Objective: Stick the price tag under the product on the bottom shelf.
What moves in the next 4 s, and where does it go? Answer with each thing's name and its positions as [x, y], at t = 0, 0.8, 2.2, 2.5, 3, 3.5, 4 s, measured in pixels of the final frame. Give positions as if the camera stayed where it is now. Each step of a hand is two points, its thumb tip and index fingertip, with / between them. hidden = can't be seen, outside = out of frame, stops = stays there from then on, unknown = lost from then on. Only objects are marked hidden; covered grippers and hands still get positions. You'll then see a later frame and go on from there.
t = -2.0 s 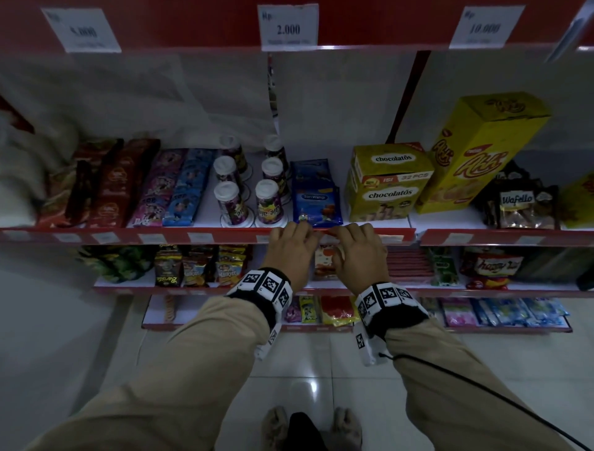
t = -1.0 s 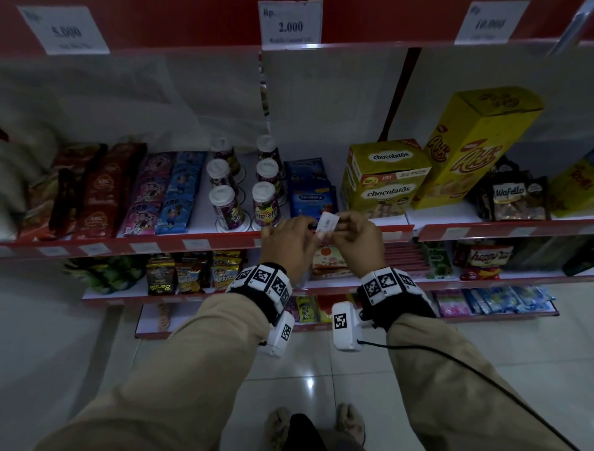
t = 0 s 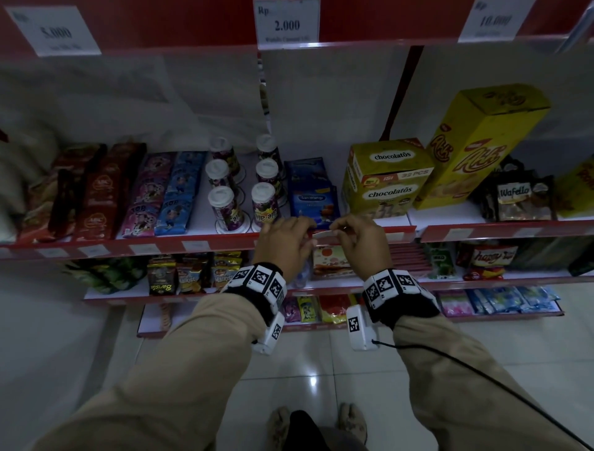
small white price tag: [260, 244] [260, 244] [260, 244] [260, 244] [260, 244] [255, 243] [250, 233]
left hand: [313, 240]/[312, 225] [301, 246]/[305, 236] [244, 259]/[253, 238] [240, 258]/[249, 240] [241, 264]/[248, 245] [240, 265]/[248, 241] [240, 239]/[242, 225]
right hand: [341, 232]/[334, 227] [337, 242]/[333, 237] [291, 248]/[292, 236] [283, 254]/[280, 242] [277, 263]/[272, 253] [271, 247]/[270, 239] [260, 237]/[253, 225]

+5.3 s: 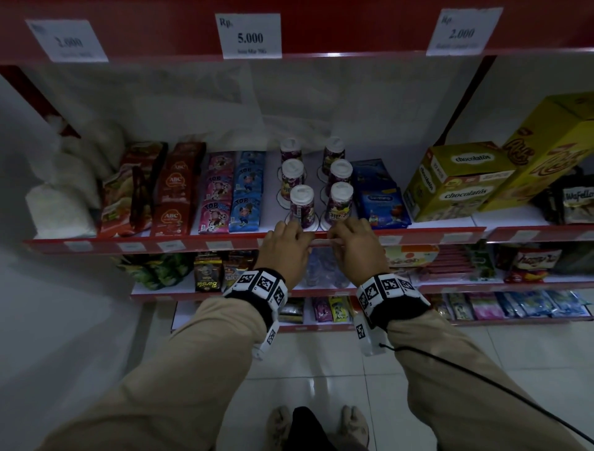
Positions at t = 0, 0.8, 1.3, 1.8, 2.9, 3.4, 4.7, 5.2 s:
small white price tag: [261, 244] [261, 244] [261, 244] [261, 244] [261, 244] [261, 244] [252, 237] [242, 237]
left hand: [307, 247]/[309, 235] [306, 251]/[309, 235] [309, 249]/[308, 237] [302, 254]/[306, 241] [241, 259]/[252, 237] [240, 259]/[252, 238] [235, 238]/[237, 235] [229, 243]/[229, 230]
right hand: [338, 246]/[334, 239] [342, 243]/[337, 238] [342, 243]/[336, 239] [341, 244]/[337, 239] [281, 262]/[277, 247] [274, 258]/[276, 246] [256, 240]/[250, 225] [253, 238]/[248, 233]

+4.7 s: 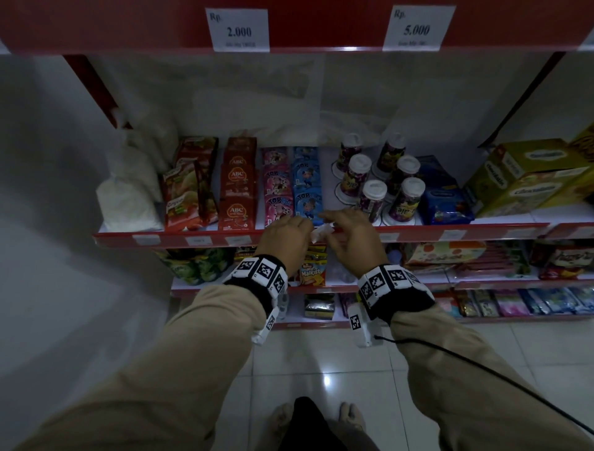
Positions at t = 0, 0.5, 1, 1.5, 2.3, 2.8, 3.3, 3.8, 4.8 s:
small white price tag: [321, 232] [312, 231] [311, 238] stops
left hand: [308, 233]/[307, 229] [303, 237]/[299, 225] [297, 238]/[295, 233] [293, 242]/[296, 234] [268, 259]/[278, 231] [258, 260]/[271, 234] [261, 254]/[272, 234] [254, 259]/[270, 236] [264, 235]/[264, 231]
right hand: [330, 234]/[323, 219] [325, 232]/[318, 228] [325, 238]/[325, 234] [335, 244]/[331, 237] [317, 250]/[316, 232] [296, 255]/[301, 234] [291, 260]/[288, 245] [288, 259]/[289, 243] [282, 228]/[277, 216]

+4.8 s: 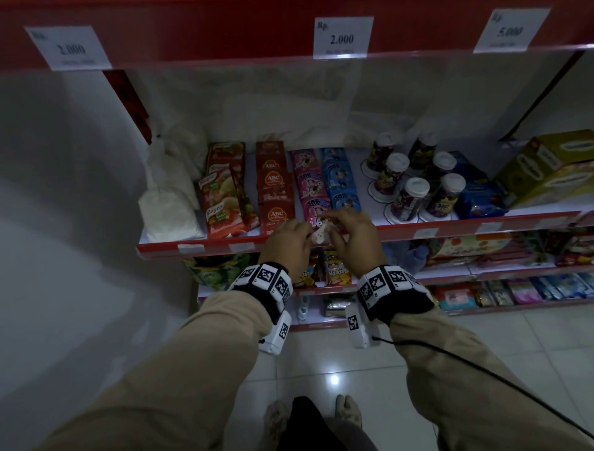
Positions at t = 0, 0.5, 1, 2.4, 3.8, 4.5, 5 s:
small white price tag: [320, 233] [321, 237] [326, 241] [313, 243] stops
small white price tag: hidden hidden hidden hidden [286, 233] [280, 246] [279, 238]
left hand: [311, 237]/[308, 233] [311, 245]/[315, 230] [304, 246]/[312, 234] [286, 261]/[295, 235] [269, 244]/[272, 231] [273, 243]/[269, 245] [268, 245]/[264, 237]
right hand: [330, 229]/[324, 217] [331, 232]/[328, 228] [340, 246]/[338, 238] [328, 254]/[320, 237] [296, 235]/[293, 230] [290, 237]/[288, 234] [294, 234]/[292, 232]

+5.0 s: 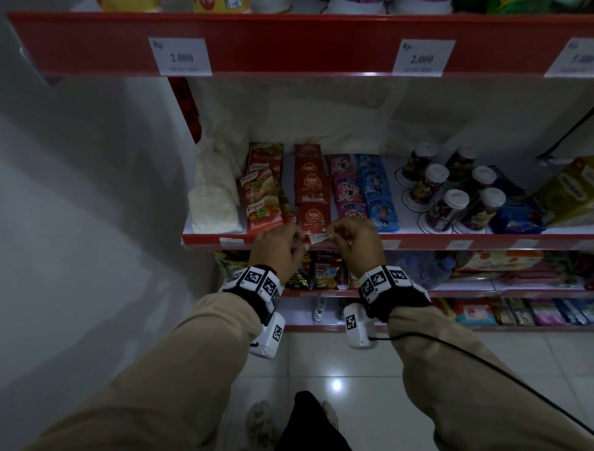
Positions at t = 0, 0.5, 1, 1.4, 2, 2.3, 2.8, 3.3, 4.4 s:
small white price tag: [279, 244] [279, 244] [279, 244] [279, 244] [279, 244] [279, 244] [279, 244] [282, 230] [275, 232]
left hand: [307, 244]/[303, 237] [307, 243]/[306, 234] [305, 246]/[303, 244] [305, 244]/[302, 241] [292, 247]/[301, 237] [255, 255]/[263, 243] [259, 261]/[268, 238] [262, 242]/[262, 235] [257, 245]/[256, 243]
right hand: [332, 235]/[331, 233] [330, 240]/[327, 234] [337, 249]/[334, 245] [336, 250]/[333, 245] [330, 251]/[328, 241] [306, 254]/[300, 241] [295, 263]/[289, 245] [289, 235]/[286, 230] [287, 232]/[281, 229]

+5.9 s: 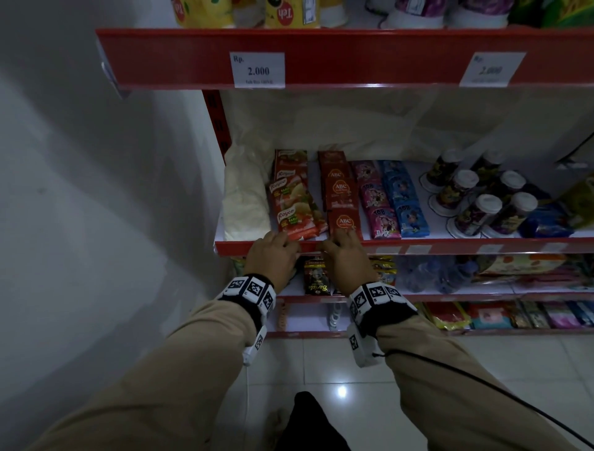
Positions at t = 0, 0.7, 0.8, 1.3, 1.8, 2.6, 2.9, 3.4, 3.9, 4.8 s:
small white price tag: [261, 250] [261, 250] [261, 250] [261, 250] [260, 252] [261, 235] [259, 239] [255, 244] [254, 247] [255, 238]
left hand: [294, 256]/[291, 251] [232, 268]/[242, 247] [230, 268]/[242, 244] [239, 267]/[251, 244] [238, 270]/[249, 247] [248, 245]/[246, 245] [245, 247]/[243, 247] [245, 246]/[247, 247] [241, 246]/[241, 248] [236, 255]/[234, 243]
right hand: [330, 256]/[324, 248] [286, 259]/[278, 245] [278, 263]/[271, 251] [272, 267]/[267, 258] [263, 259]/[267, 251] [255, 237]/[260, 234] [256, 240]/[259, 235] [254, 241]/[260, 241] [256, 245]/[262, 241] [264, 238]/[259, 235]

